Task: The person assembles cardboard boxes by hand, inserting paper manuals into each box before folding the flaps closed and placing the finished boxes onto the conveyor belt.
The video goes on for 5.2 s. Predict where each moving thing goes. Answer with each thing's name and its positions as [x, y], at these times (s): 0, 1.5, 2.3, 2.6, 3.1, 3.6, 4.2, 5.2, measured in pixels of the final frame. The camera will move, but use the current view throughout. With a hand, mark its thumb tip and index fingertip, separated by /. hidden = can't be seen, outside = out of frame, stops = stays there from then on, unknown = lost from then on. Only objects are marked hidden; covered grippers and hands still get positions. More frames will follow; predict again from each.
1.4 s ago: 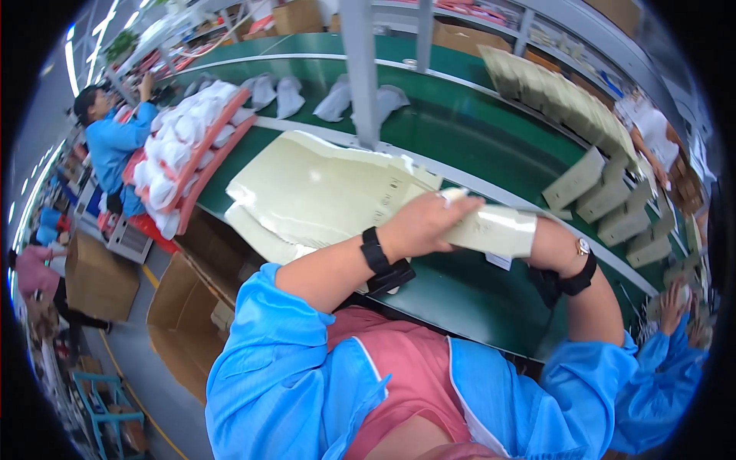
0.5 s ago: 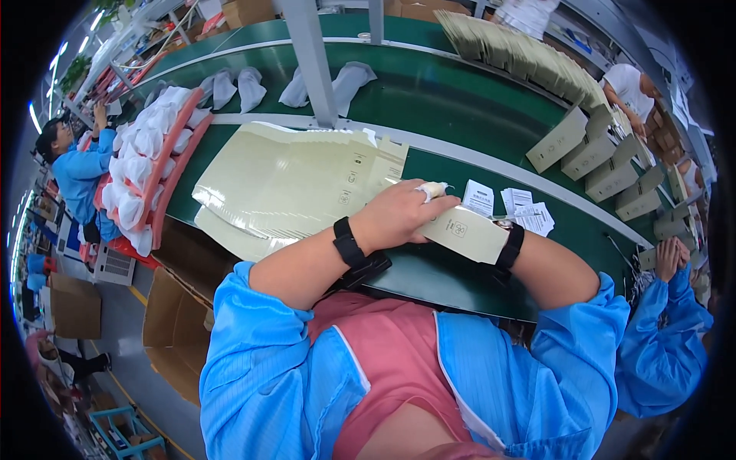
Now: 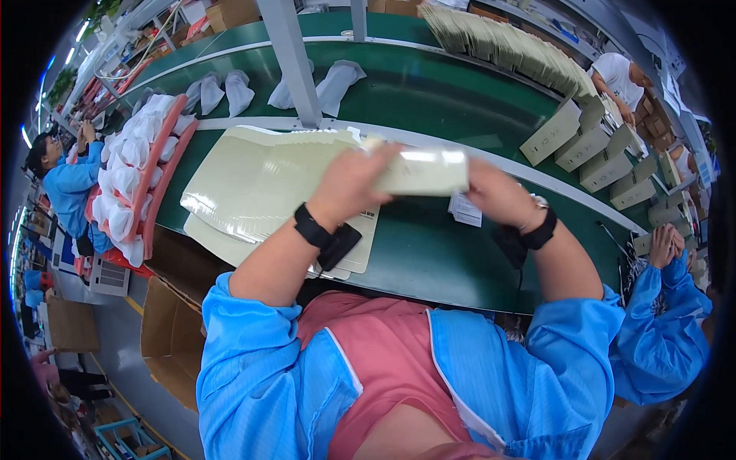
cream cardboard box: [416, 171] [446, 158] [462, 154] [446, 170] [444, 191] [438, 194] [533, 122] [608, 149]
cream cardboard box: hidden hidden hidden hidden hidden hidden [369, 206] [384, 194]
left hand: [390, 196]/[402, 148] [430, 191]/[406, 150] [418, 186]/[405, 126] [426, 193]/[426, 142] [423, 204]/[430, 173] [419, 207]/[429, 177] [377, 206]/[361, 159] [383, 183]/[367, 148]
right hand: [453, 201]/[432, 179] [533, 114]/[532, 97] [523, 121]/[503, 116] [511, 127]/[489, 125] [502, 134]/[481, 134] [499, 136]/[479, 135] [525, 117]/[533, 116] [407, 170]/[418, 131]

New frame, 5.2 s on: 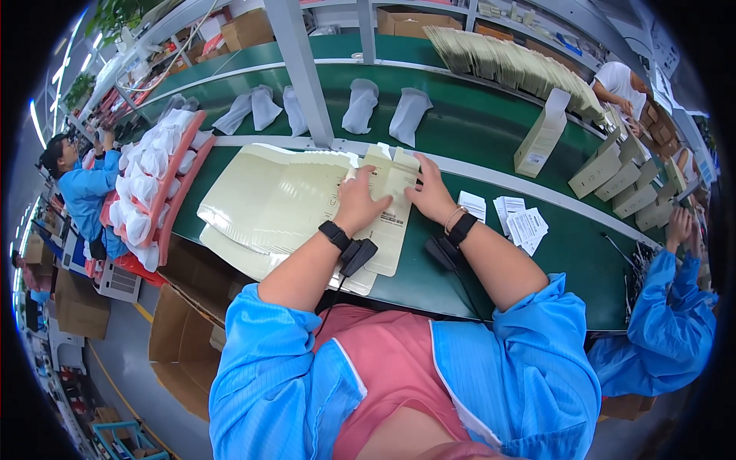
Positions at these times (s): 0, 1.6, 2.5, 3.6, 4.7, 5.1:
cream cardboard box: [385, 207] [438, 170] [434, 191] [431, 169] [531, 140] [531, 140]
cream cardboard box: hidden hidden hidden hidden [373, 193] [381, 165]
left hand: [385, 198]/[372, 167] [443, 211]/[439, 169] [439, 225]/[423, 165] [428, 208]/[406, 157] [381, 270]/[386, 246] [394, 165]/[342, 121]
right hand: [406, 187]/[416, 152] [465, 170]/[469, 109] [442, 206]/[438, 160] [517, 167]/[511, 157] [418, 206]/[416, 206] [407, 213]/[404, 195]

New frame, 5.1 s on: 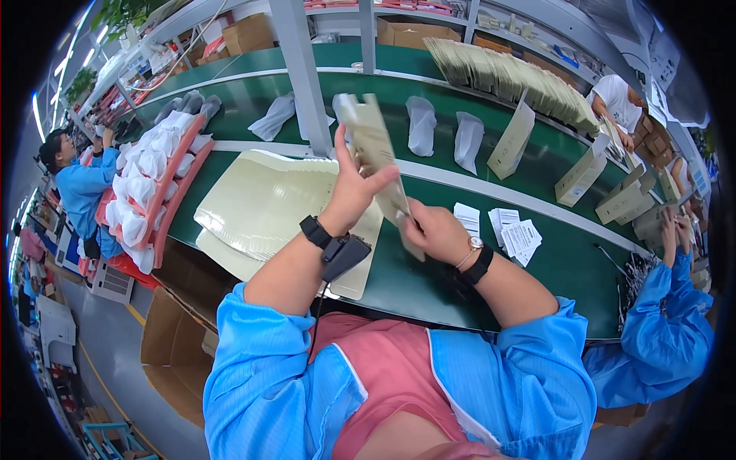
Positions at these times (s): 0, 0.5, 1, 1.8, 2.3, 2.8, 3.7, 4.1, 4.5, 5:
cream cardboard box: [382, 170] [383, 146] [443, 159] [445, 165] [404, 168] [394, 178] [418, 172] [413, 170] [437, 184] [421, 195]
white paper manual: hidden hidden hidden hidden hidden hidden [501, 275] [501, 275] [503, 270] [486, 172]
left hand: [396, 171]/[344, 125] [416, 181]/[346, 110] [428, 200]/[425, 161] [427, 203]/[401, 140] [400, 182]/[377, 153] [393, 193]/[374, 162] [416, 212]/[401, 163] [403, 206]/[390, 162] [418, 217]/[407, 171] [412, 232]/[406, 180]
right hand: [407, 219]/[404, 201] [413, 207]/[426, 148] [445, 161]/[448, 105] [441, 192]/[444, 143] [470, 245]/[461, 217] [466, 247]/[456, 224] [448, 189]/[447, 171] [504, 260]/[496, 242] [518, 270]/[507, 253] [493, 183]/[495, 169]

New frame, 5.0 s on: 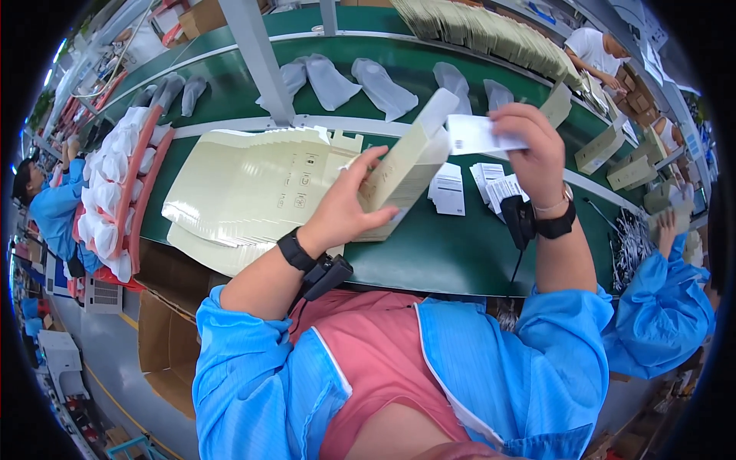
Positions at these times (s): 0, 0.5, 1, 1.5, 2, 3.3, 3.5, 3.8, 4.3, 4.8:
cream cardboard box: [403, 170] [384, 76] [504, 92] [535, 108] stops
cream cardboard box: hidden hidden [326, 200] [357, 147] [322, 138] [400, 156] [394, 140] [359, 137] [394, 153] [455, 99]
white paper manual: hidden hidden hidden hidden hidden hidden hidden [435, 191] [482, 142] hidden
left hand: [394, 210]/[382, 148] [347, 219]/[334, 153] [325, 283]/[342, 239] [380, 193]/[389, 175] [356, 132]/[279, 76] [408, 191]/[403, 125] [395, 176]/[356, 99] [371, 149]/[342, 113] [392, 178]/[375, 123] [380, 198]/[366, 141]
right hand: [490, 148]/[493, 130] [456, 96]/[461, 83] [532, 96]/[537, 86] [386, 172]/[378, 178] [366, 203]/[361, 159] [412, 168]/[404, 117] [424, 189]/[434, 123] [435, 218]/[417, 182] [498, 151]/[487, 136] [477, 114]/[479, 97]

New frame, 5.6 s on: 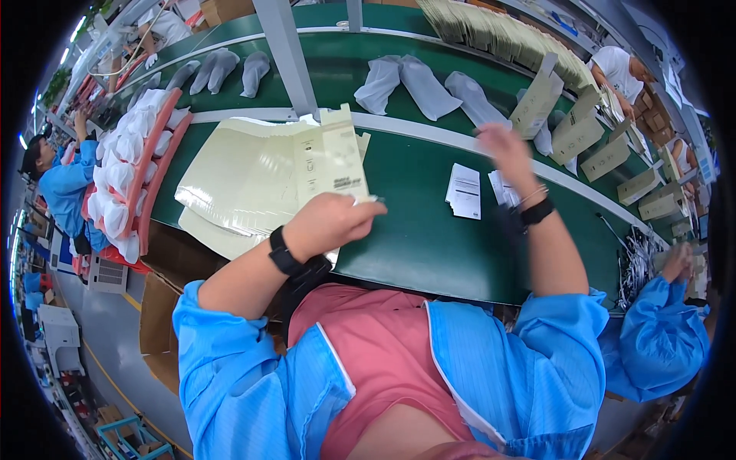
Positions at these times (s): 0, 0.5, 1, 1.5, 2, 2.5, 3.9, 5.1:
cream cardboard box: [330, 164] [381, 144] [401, 101] [424, 143] [423, 152] [424, 162] [389, 125] [430, 205]
left hand: [365, 232]/[379, 210] [393, 134]/[342, 90] [422, 145]/[348, 78] [431, 184]/[425, 147] [430, 189]/[425, 141] [427, 195]/[433, 155] [406, 167]/[384, 107] [391, 231]/[424, 171]
right hand: [489, 139]/[486, 134] [411, 205]/[411, 196] [428, 166]/[446, 95] [465, 145]/[455, 91] [465, 153]/[439, 114] [454, 152]/[439, 121] [443, 211]/[428, 190] [444, 221]/[423, 194]

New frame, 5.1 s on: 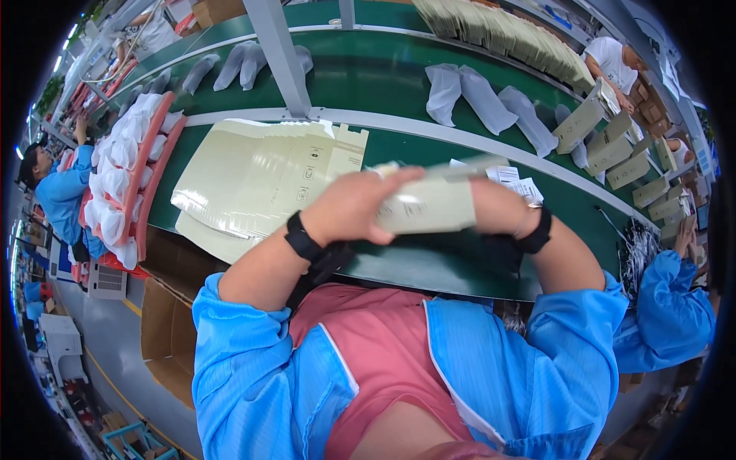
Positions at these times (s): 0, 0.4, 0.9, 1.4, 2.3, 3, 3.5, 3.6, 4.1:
cream cardboard box: [428, 204] [375, 141] [419, 182] [503, 96] [530, 102] stops
cream cardboard box: hidden hidden hidden [342, 185] [348, 189] [374, 181] [469, 93] [466, 96] [496, 119]
left hand: [388, 233]/[421, 171] [385, 190]/[357, 124] [429, 230]/[420, 148] [335, 269]/[353, 208] [345, 241]/[348, 194] [357, 141]/[350, 133] [469, 95]/[454, 60] [478, 94]/[451, 50] [516, 170]/[519, 85]
right hand: [444, 222]/[421, 194] [474, 206]/[467, 193] [475, 159]/[470, 147] [529, 93]/[530, 89] [389, 195]/[385, 163] [406, 175]/[405, 141] [496, 123]/[502, 83] [492, 135]/[503, 87] [528, 140]/[506, 79]

